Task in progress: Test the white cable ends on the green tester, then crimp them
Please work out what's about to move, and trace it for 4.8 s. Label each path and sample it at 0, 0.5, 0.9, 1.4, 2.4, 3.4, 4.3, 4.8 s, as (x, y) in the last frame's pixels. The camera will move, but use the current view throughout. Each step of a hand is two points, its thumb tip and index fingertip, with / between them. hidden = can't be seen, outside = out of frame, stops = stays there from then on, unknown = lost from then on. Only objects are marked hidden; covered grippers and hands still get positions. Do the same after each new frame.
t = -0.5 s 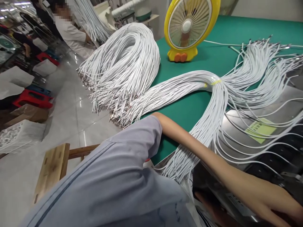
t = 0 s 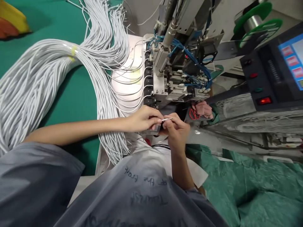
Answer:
white cable: (164, 120) (163, 119) (162, 118) (162, 118) (161, 120) (160, 115) (155, 107) (155, 106)
left hand: (159, 121)/(161, 127) (159, 118)/(162, 123) (160, 118)/(162, 123) (162, 118)/(162, 123) (159, 121)/(159, 125) (158, 114)/(156, 117) (149, 108)/(149, 109) (147, 108)/(153, 107)
right hand: (164, 118)/(161, 116) (168, 118)/(163, 118) (165, 120)/(163, 117) (164, 120)/(163, 116) (163, 118)/(160, 122) (162, 114)/(160, 117) (159, 105)/(158, 109) (158, 103)/(157, 110)

